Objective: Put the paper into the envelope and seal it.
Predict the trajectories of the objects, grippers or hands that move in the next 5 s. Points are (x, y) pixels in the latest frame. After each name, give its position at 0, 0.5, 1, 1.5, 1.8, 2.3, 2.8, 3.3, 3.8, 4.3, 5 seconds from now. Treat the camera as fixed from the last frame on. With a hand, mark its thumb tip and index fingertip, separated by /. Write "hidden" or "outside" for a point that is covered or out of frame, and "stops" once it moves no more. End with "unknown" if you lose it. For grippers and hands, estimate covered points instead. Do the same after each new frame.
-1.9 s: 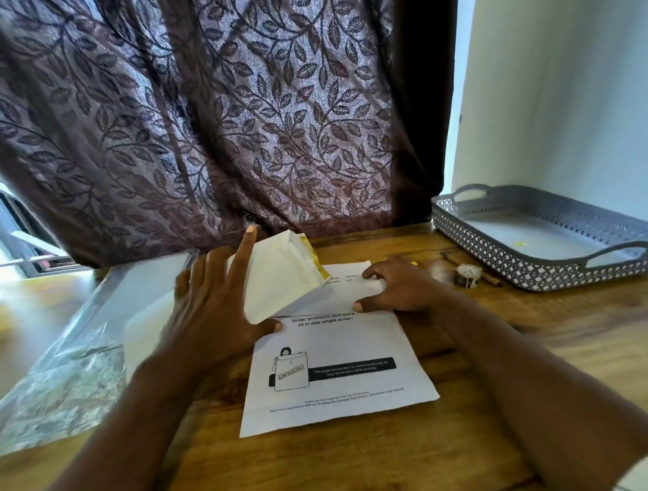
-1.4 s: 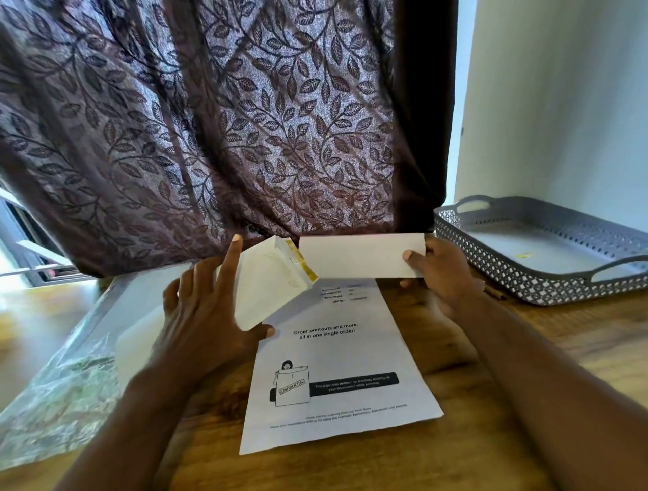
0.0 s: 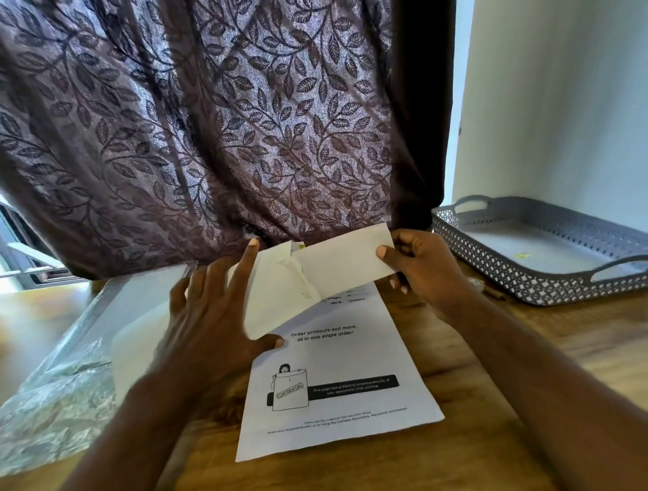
white envelope: (250, 300) (258, 304) (265, 307) (271, 309) (274, 312) (279, 313) (280, 316) (306, 348) (323, 379) (322, 390) (330, 386)
folded white paper: (342, 261) (334, 273) (329, 268) hidden hidden hidden hidden hidden hidden hidden hidden
left hand: (287, 345)/(247, 245) (295, 352)/(259, 249) (304, 349)/(265, 249) (311, 348)/(275, 252) (313, 356)/(279, 255) (319, 364)/(283, 253) (263, 292)/(230, 247) (292, 316)/(298, 308) (309, 270)/(326, 299) (316, 303)/(319, 302) (294, 294)/(310, 302)
right hand: (379, 248)/(373, 243) (357, 265)/(347, 263) (343, 275)/(333, 278) (316, 304)/(306, 293) (316, 316)/(306, 299) (324, 284)/(337, 266) (345, 286)/(356, 268) (362, 274)/(364, 273) (342, 289)/(339, 281) (331, 297)/(332, 291) (342, 296)/(338, 300)

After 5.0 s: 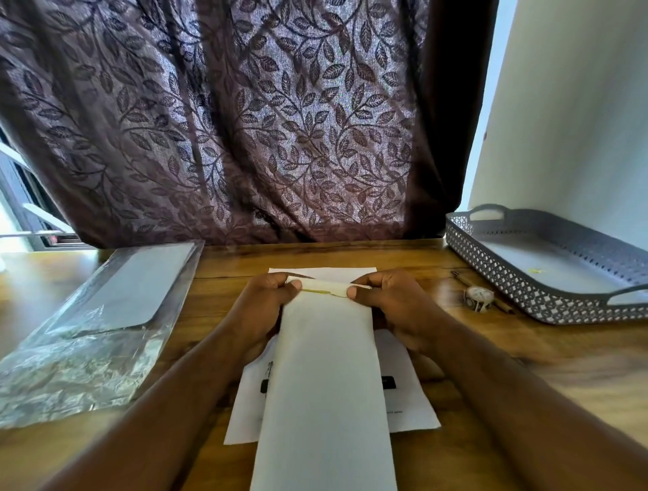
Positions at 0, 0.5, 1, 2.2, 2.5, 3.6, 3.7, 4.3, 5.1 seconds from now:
white envelope: (326, 380) (309, 300) (342, 292) (348, 364) (344, 363) (343, 372) stops
small roll of stamps: (478, 299) (478, 299) (478, 299) (477, 295) (476, 294) (354, 291) (355, 292) (358, 296) (368, 296)
left hand: (298, 283)/(314, 294) (320, 276)/(322, 304) (299, 304)/(311, 310) (336, 313)/(353, 304) (337, 314)/(352, 302) (341, 296)/(344, 285) (343, 296)/(344, 284) (341, 301)/(344, 290) (337, 299)/(337, 296)
right hand: (346, 291)/(342, 294) (391, 232)/(359, 246) (368, 254)/(359, 249) (465, 280)/(474, 272) (479, 291)/(487, 286) (348, 305)/(352, 283) (351, 308)/(352, 279) (345, 314)/(356, 287) (354, 312)/(359, 291)

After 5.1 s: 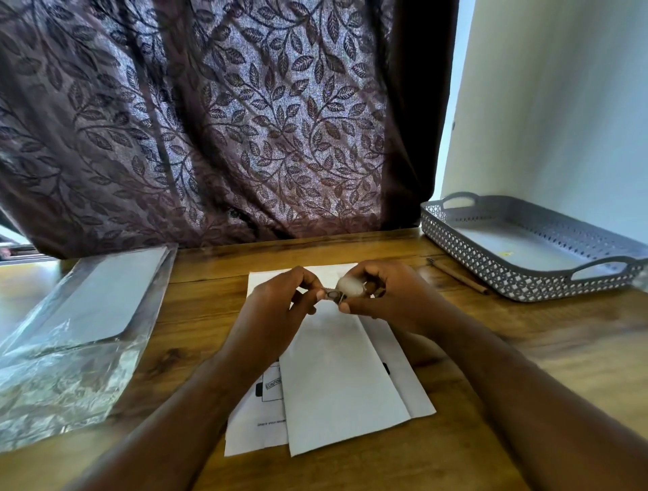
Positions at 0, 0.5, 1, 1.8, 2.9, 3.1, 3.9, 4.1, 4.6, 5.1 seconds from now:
white envelope: (332, 364) (332, 364) (332, 364) (330, 364) (375, 391) (379, 393) (349, 388) (346, 388) (357, 397) (358, 416)
small roll of stamps: (351, 288) (439, 276) stops
single small stamp: (332, 296) (325, 295) (318, 291) (350, 277) (361, 273) (359, 274) (345, 281) (342, 281) (354, 271) (338, 303)
left hand: (321, 293)/(321, 291) (317, 292)/(318, 294) (309, 284)/(311, 293) (325, 294)/(309, 270) (311, 298)/(312, 272) (309, 296)/(316, 277) (301, 285)/(303, 272) (298, 294)/(299, 277) (319, 301)/(319, 302) (325, 312)/(315, 312)
right hand: (338, 305)/(341, 284) (428, 281)/(443, 272) (330, 273)/(351, 290) (353, 276)/(355, 284) (363, 276)/(359, 284) (360, 274)/(357, 282) (339, 291)/(346, 291) (338, 292)/(343, 291) (357, 267)/(353, 278) (333, 301)/(353, 313)

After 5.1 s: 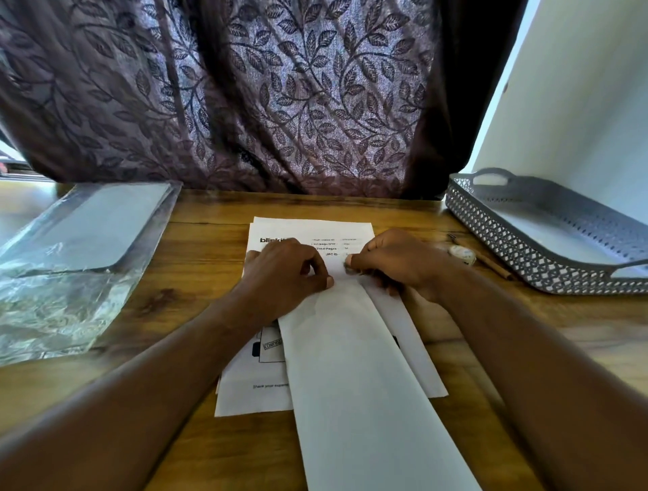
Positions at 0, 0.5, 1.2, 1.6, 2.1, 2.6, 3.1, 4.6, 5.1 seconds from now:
white envelope: (356, 385) (351, 376) (353, 379) (356, 378) (359, 375) (354, 378) (358, 380) (353, 307) (327, 245)
single small stamp: (349, 266) (337, 281) (332, 279) (340, 285) (344, 283) (341, 284) (343, 284) (334, 201) (309, 165)
left hand: (333, 274)/(322, 272) (322, 266)/(325, 269) (327, 270)/(329, 267) (327, 286)/(338, 278) (330, 296)/(340, 289) (325, 303)/(342, 290) (319, 308)/(337, 294) (289, 222)/(305, 233) (292, 237)/(301, 224)
right hand: (344, 263)/(363, 279) (330, 278)/(355, 282) (328, 280)/(353, 277) (337, 279)/(359, 273) (345, 276)/(361, 270) (344, 280)/(354, 270) (343, 271)/(360, 269) (354, 244)/(353, 256) (360, 260)/(356, 270)

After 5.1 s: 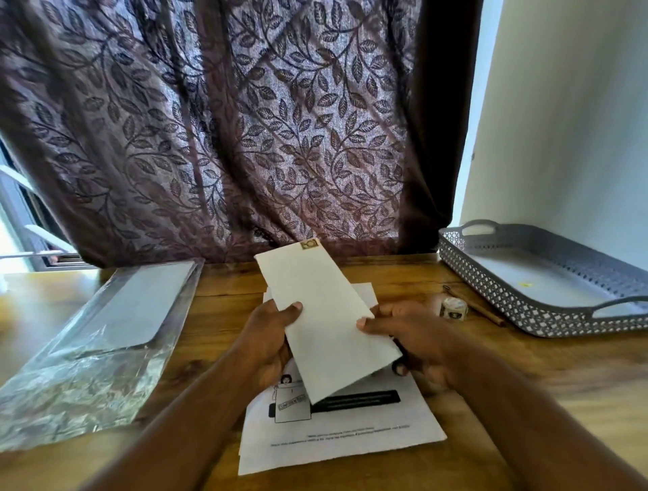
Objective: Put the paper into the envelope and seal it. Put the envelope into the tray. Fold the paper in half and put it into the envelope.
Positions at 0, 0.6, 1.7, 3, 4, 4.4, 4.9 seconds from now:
white envelope: (324, 316) (431, 272) (516, 265) (512, 277) stops
single small stamp: (309, 244) (423, 206) (497, 231) hidden hidden hidden hidden
printed blinkit sheet: (349, 405) (349, 405) (349, 405) (349, 405) (331, 366) (334, 368) (329, 361)
left hand: (299, 305)/(306, 292) (418, 319)/(413, 306) (548, 368)/(555, 370) (399, 300)/(421, 295) (263, 309)/(257, 291) (267, 306)/(259, 289) (266, 291)/(269, 292)
right hand: (357, 321)/(356, 330) (497, 307)/(490, 305) (584, 283)/(573, 276) (428, 313)/(428, 318) (356, 306)/(378, 306) (355, 306)/(377, 306) (365, 291)/(378, 287)

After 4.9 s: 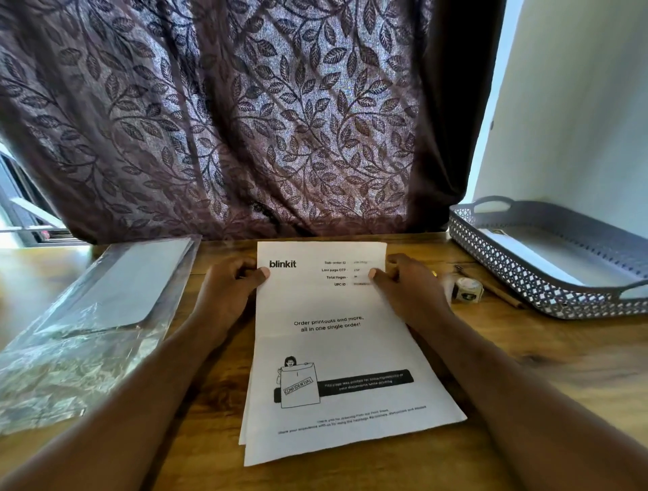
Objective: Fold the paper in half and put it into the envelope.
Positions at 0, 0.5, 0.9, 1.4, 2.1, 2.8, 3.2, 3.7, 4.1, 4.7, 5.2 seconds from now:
printed blinkit sheet: (334, 342) (347, 330) (344, 330) (336, 329) (345, 334) (343, 341) (332, 335) (300, 343) (294, 348) (327, 322) (326, 318)
left hand: (267, 268)/(270, 269) (263, 263)/(274, 260) (273, 272)/(276, 263) (254, 267)/(273, 267) (295, 273)/(297, 277) (290, 275)/(297, 278) (280, 271)/(281, 275) (308, 264)/(309, 262) (301, 273)/(306, 277) (258, 263)/(263, 267) (253, 255)/(255, 256)
right hand: (372, 269)/(386, 265) (396, 260)/(389, 263) (395, 262)/(388, 262) (396, 258)/(379, 266) (351, 261)/(345, 253) (362, 271)/(358, 275) (381, 269)/(382, 274) (344, 266)/(345, 269) (345, 272)/(344, 275) (387, 257)/(387, 262) (373, 277)/(367, 266)

